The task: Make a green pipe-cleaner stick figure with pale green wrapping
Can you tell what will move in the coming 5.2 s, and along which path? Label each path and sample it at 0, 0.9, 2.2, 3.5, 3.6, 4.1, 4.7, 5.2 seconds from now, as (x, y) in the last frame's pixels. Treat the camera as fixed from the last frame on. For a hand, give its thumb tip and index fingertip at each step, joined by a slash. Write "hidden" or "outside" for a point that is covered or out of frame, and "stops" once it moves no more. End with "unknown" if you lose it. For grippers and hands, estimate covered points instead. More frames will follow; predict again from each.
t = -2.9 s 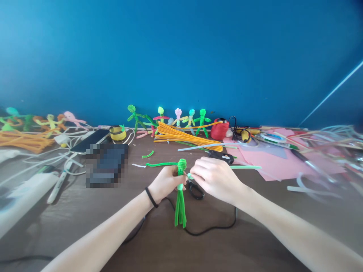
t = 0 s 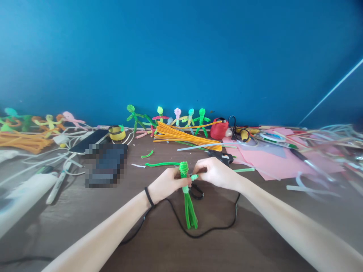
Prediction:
green pipe-cleaner stick figure: (186, 191) (182, 194) (185, 187) (184, 187) (185, 187) (182, 182) (181, 188) (183, 197)
pale green pipe cleaner: (195, 177) (193, 180) (196, 169) (196, 169) (196, 168) (187, 170) (192, 174) (195, 184)
left hand: (193, 181)/(191, 185) (190, 185)/(190, 189) (190, 177)/(191, 180) (189, 176)/(188, 178) (188, 176)/(187, 179) (186, 170)/(184, 173) (188, 176)/(188, 177) (194, 187)/(192, 189)
right hand: (197, 176)/(194, 179) (195, 175)/(196, 181) (194, 175)/(193, 173) (194, 172)/(191, 171) (196, 169)/(191, 169) (190, 176)/(189, 178) (192, 183)/(195, 181) (193, 175)/(193, 178)

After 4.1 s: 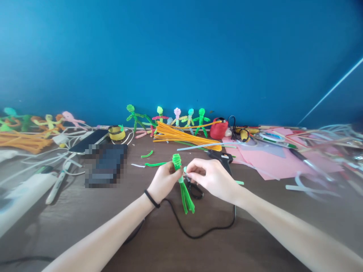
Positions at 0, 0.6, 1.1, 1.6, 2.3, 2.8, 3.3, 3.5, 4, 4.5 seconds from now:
green pipe-cleaner stick figure: (181, 182) (181, 188) (182, 197) (180, 185) (180, 189) (181, 193) (182, 189) (183, 187) stops
pale green pipe cleaner: (186, 170) (192, 174) (195, 184) (186, 174) (191, 176) (193, 181) (194, 172) (194, 171) (193, 179) (189, 176)
left hand: (185, 170)/(184, 173) (188, 176)/(188, 177) (194, 187)/(191, 189) (187, 174)/(186, 176) (188, 177)/(188, 179) (191, 184)/(190, 184) (190, 179)/(190, 178) (188, 179)/(189, 176) (190, 181)/(188, 181) (189, 178)/(185, 181)
right hand: (189, 176)/(189, 178) (191, 183)/(194, 181) (192, 175)/(193, 178) (187, 180)/(188, 183) (190, 182)/(194, 182) (190, 174)/(191, 176) (188, 178)/(190, 174) (190, 176)/(191, 173) (194, 173)/(191, 173) (189, 171)/(189, 175)

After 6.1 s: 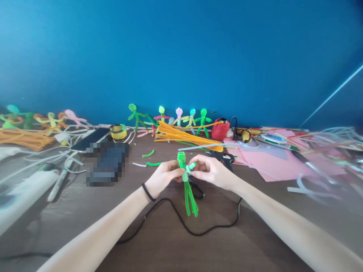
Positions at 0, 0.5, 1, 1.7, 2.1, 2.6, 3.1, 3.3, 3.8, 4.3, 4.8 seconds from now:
green pipe-cleaner stick figure: (185, 180) (186, 179) (187, 184) (181, 183) (185, 182) (185, 182) (183, 182) (183, 182) (182, 185) (176, 179) (181, 187)
pale green pipe cleaner: (192, 166) (192, 168) (194, 172) (193, 174) (192, 169) (192, 170) (192, 173) (191, 174) (222, 166) (188, 171) (193, 176)
left hand: (188, 171)/(187, 173) (189, 171)/(188, 172) (189, 173)/(191, 173) (188, 172)/(188, 175) (189, 170)/(187, 172) (189, 170)/(184, 176) (186, 170)/(181, 176) (185, 169)/(181, 176) (187, 172)/(185, 178) (181, 166)/(180, 174) (189, 174)/(184, 181)
right hand: (192, 175)/(191, 169) (193, 175)/(190, 172) (197, 176)/(193, 174) (195, 176)/(189, 175) (191, 175)/(190, 171) (190, 172)/(190, 174) (189, 175)/(187, 175) (190, 174)/(188, 174) (191, 176)/(192, 178) (191, 177)/(189, 179) (196, 171)/(195, 176)

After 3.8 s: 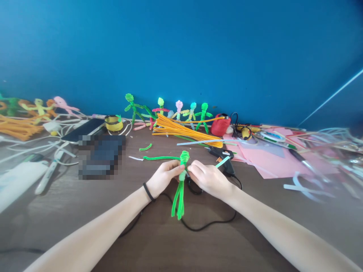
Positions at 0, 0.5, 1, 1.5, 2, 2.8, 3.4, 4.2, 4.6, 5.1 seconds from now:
green pipe-cleaner stick figure: (181, 180) (175, 174) (180, 183) (183, 181) (185, 182) (184, 183) (191, 184) (185, 177) (187, 180) (190, 180)
pale green pipe cleaner: (223, 162) (188, 165) (193, 171) (195, 168) (194, 167) (188, 169) (187, 178) (191, 174) stops
left hand: (187, 167)/(184, 173) (180, 161)/(179, 169) (189, 169)/(183, 176) (189, 166)/(180, 172) (189, 170)/(184, 173) (189, 171)/(185, 168) (185, 167)/(187, 172) (188, 166)/(185, 167) (189, 173)/(185, 172) (190, 171)/(187, 170)
right hand: (191, 171)/(191, 174) (191, 173)/(189, 174) (196, 166)/(195, 171) (192, 170)/(194, 172) (194, 165)/(192, 169) (191, 169)/(191, 171) (189, 172)/(186, 176) (187, 175)/(188, 180) (186, 177)/(186, 180) (190, 176)/(189, 179)

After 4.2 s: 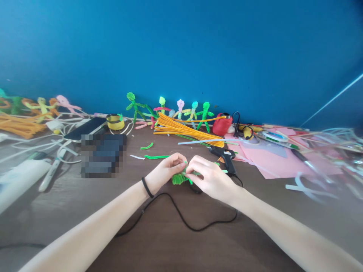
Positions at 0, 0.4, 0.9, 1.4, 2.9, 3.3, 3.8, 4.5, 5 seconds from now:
green pipe-cleaner stick figure: (187, 176) (188, 179) (192, 179) (192, 178) (199, 166) (192, 168) (190, 179) (191, 188) (187, 177)
pale green pipe cleaner: (193, 173) (190, 175) (193, 174) (190, 176) (197, 155) (193, 155) (195, 167) (196, 176) (188, 167)
left hand: (190, 165)/(186, 165) (191, 172)/(187, 171) (191, 170)/(189, 169) (191, 169)/(188, 171) (179, 157)/(172, 153) (188, 160)/(187, 159) (193, 168)/(189, 170) (192, 178)/(193, 176) (188, 166)/(185, 167)
right hand: (188, 174)/(189, 179) (188, 176)/(188, 179) (192, 175)/(191, 177) (192, 174)/(192, 177) (199, 157)/(194, 155) (193, 162)/(189, 156) (194, 168)/(196, 169) (192, 170)/(195, 175) (191, 168)/(186, 171)

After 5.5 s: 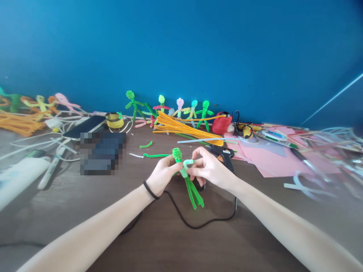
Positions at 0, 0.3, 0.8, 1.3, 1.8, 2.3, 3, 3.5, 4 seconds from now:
green pipe-cleaner stick figure: (185, 175) (186, 182) (187, 190) (186, 183) (185, 179) (186, 186) (187, 188) (184, 177) (184, 177)
pale green pipe cleaner: (188, 162) (193, 168) (196, 177) (190, 170) (190, 166) (193, 172) (194, 172) (187, 164) (188, 164)
left hand: (187, 164)/(185, 166) (190, 170)/(188, 170) (195, 179)/(193, 178) (189, 172)/(187, 172) (188, 168)/(186, 169) (190, 174)/(189, 173) (191, 177)/(189, 175) (185, 165)/(184, 164) (185, 165)/(185, 163)
right hand: (187, 171)/(195, 161) (191, 174)/(194, 170) (197, 167)/(194, 173) (194, 170)/(195, 176) (193, 175)/(193, 180) (194, 173)/(197, 174) (193, 170)/(196, 174) (198, 166)/(185, 163) (195, 175)/(184, 156)

